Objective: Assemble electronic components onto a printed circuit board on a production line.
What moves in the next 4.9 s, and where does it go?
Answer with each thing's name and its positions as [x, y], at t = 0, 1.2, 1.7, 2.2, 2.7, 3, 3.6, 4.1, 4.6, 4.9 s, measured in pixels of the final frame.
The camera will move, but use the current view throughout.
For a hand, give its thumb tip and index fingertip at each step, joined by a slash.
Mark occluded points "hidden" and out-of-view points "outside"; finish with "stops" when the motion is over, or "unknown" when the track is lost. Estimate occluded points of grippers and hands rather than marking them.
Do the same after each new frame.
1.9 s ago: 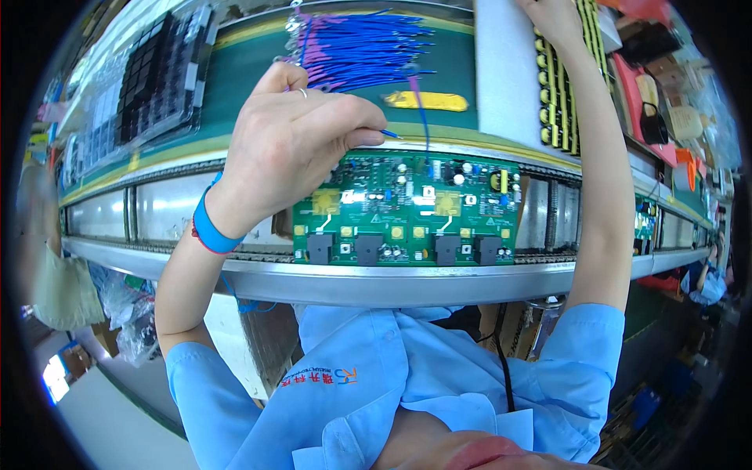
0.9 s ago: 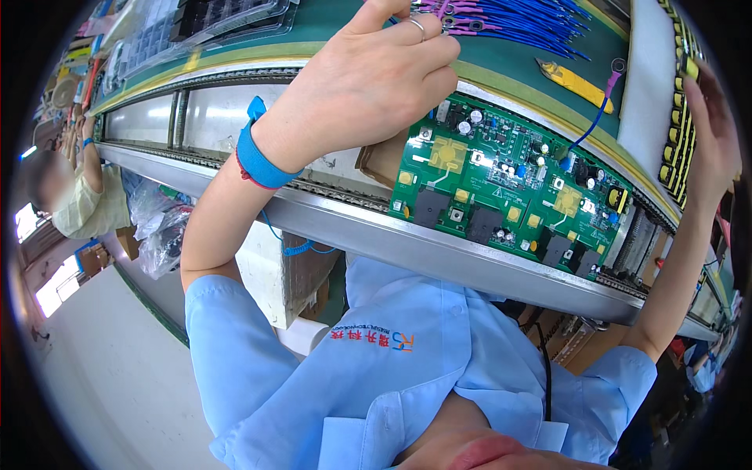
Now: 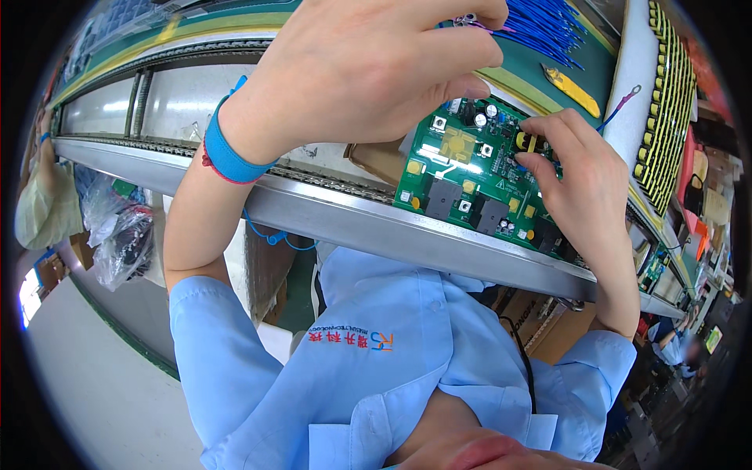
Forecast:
green circuit board: [499, 179] [631, 243] [642, 260] [661, 273] hidden hidden hidden hidden hidden [659, 277]
blue wire with ring terminal: [464, 59] [623, 149] [623, 149] hidden hidden hidden hidden hidden hidden hidden
yellow and black transformer: [529, 142] [634, 223] [634, 223] hidden hidden hidden hidden hidden hidden hidden
left hand: [474, 59]/[483, 34] [455, 68]/[465, 61] [463, 101]/[469, 95] [486, 103]/[489, 95] [291, 281]/[279, 283] [324, 314]/[310, 322] [340, 345]/[342, 346] [338, 323]/[344, 314] [325, 295]/[310, 300] [406, 239]/[379, 228]
right hand: [529, 159]/[534, 130] [560, 230]/[567, 230] [591, 239]/[595, 236] [627, 246]/[634, 244] [649, 241]/[653, 240] [639, 209]/[644, 203] [514, 185]/[512, 179] [526, 169]/[526, 163] [522, 161]/[522, 153] [534, 164]/[534, 154]

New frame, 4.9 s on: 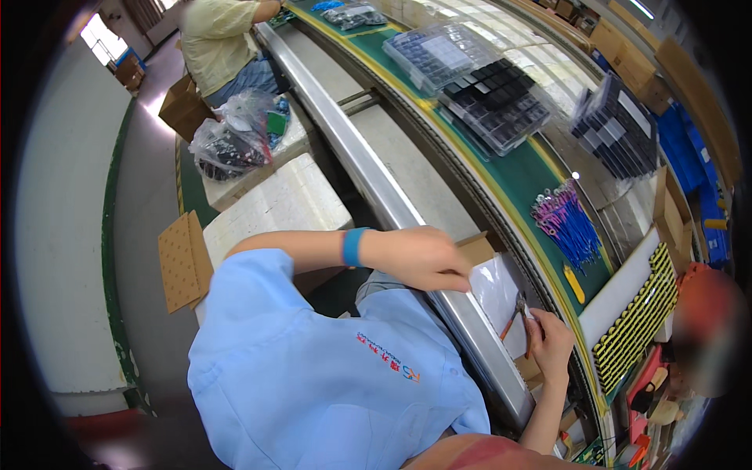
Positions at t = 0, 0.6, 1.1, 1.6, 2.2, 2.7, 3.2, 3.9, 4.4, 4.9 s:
green circuit board: hidden hidden hidden hidden [361, 64] [361, 64] [361, 64] [335, 80] [356, 110] [449, 217]
left hand: [464, 292]/[450, 284] [504, 338]/[505, 330] [468, 324]/[470, 309] [466, 318]/[472, 308] [472, 317]/[477, 310] [473, 317]/[477, 313] [473, 169]/[488, 161] [312, 79]/[300, 61] [319, 106]/[325, 80] [398, 210]/[427, 188]
right hand: [530, 321]/[533, 314] [512, 336]/[516, 334] [495, 354]/[501, 340] [486, 346]/[492, 337] [495, 352]/[505, 341] [501, 358]/[508, 341] [540, 328]/[545, 312] [577, 226]/[574, 214] [579, 241]/[584, 236] [598, 286]/[604, 275]

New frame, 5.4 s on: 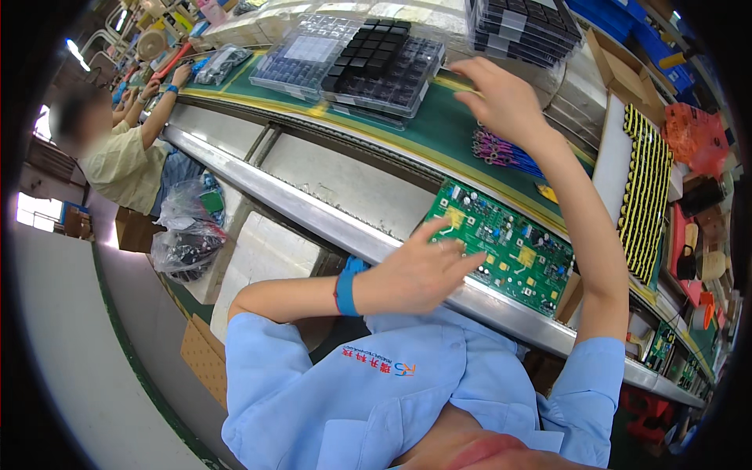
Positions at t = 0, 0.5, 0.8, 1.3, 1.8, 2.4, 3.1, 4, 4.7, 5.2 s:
black relay: hidden hidden hidden hidden hidden [532, 298] [572, 297] [546, 296] [545, 296] [554, 305]
black relay: hidden hidden hidden hidden [396, 71] [473, 243] [468, 259] [480, 266] stops
black relay: hidden hidden hidden hidden hidden [451, 234] hidden [440, 229] [440, 239] [456, 251]
left hand: [454, 273]/[475, 248] [355, 71]/[370, 49] [348, 66]/[361, 45] [344, 68]/[372, 46] [392, 57]/[399, 33] [459, 255]/[488, 224] [453, 273]/[486, 249] [430, 243]/[462, 210] [427, 253]/[452, 231] [443, 264]/[470, 238]
right hand: [460, 95]/[453, 69] [375, 75]/[378, 56] [362, 69]/[363, 54] [528, 79]/[519, 83] [520, 298]/[523, 264] [518, 299]/[521, 262] [559, 310]/[564, 280] [545, 314]/[547, 272] [551, 305]/[557, 271] [635, 155]/[641, 139]

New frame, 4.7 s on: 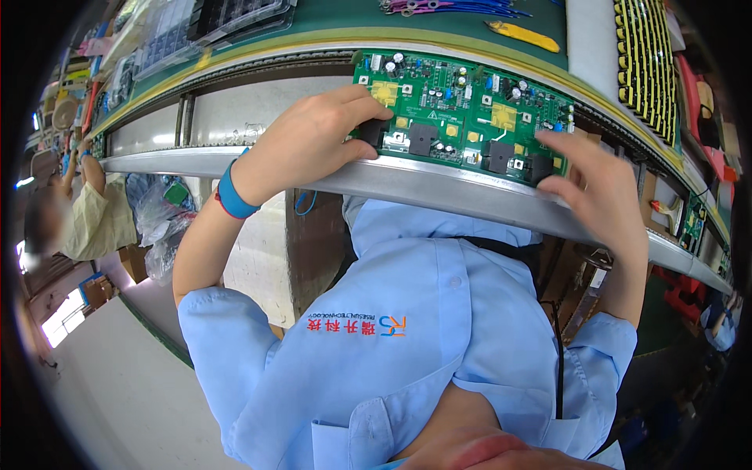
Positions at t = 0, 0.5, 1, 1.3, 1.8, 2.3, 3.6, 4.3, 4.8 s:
black relay: [541, 168] [559, 177] stops
black relay: [370, 133] [396, 139] stops
blue wire with ring terminal: hidden hidden hidden hidden outside outside [496, 45] [481, 49] [504, 79]
left hand: [364, 155]/[384, 117] [386, 161]/[409, 117] outside outside outside outside [503, 35]/[492, 26] [495, 76]/[506, 71] [516, 62]/[537, 56]
right hand: [552, 179]/[547, 133] outside outside stops

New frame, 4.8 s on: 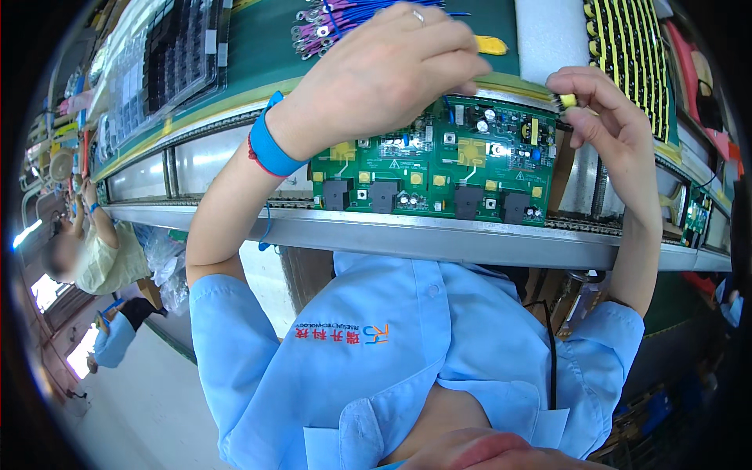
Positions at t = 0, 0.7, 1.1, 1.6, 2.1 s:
yellow and black transformer: [565, 102] [410, 114] [400, 110] stops
blue wire with ring terminal: [447, 100] [443, 40] stops
blue wire with ring terminal: [333, 21] [277, 68] [277, 98] [284, 89] [293, 93]
left hand: [452, 82]/[476, 69] [294, 70]/[286, 72] [296, 91]/[282, 91] [307, 97]/[297, 93] [309, 102]/[301, 98]
right hand: [566, 118]/[549, 90] [420, 123]/[387, 86] [414, 121]/[379, 85] stops

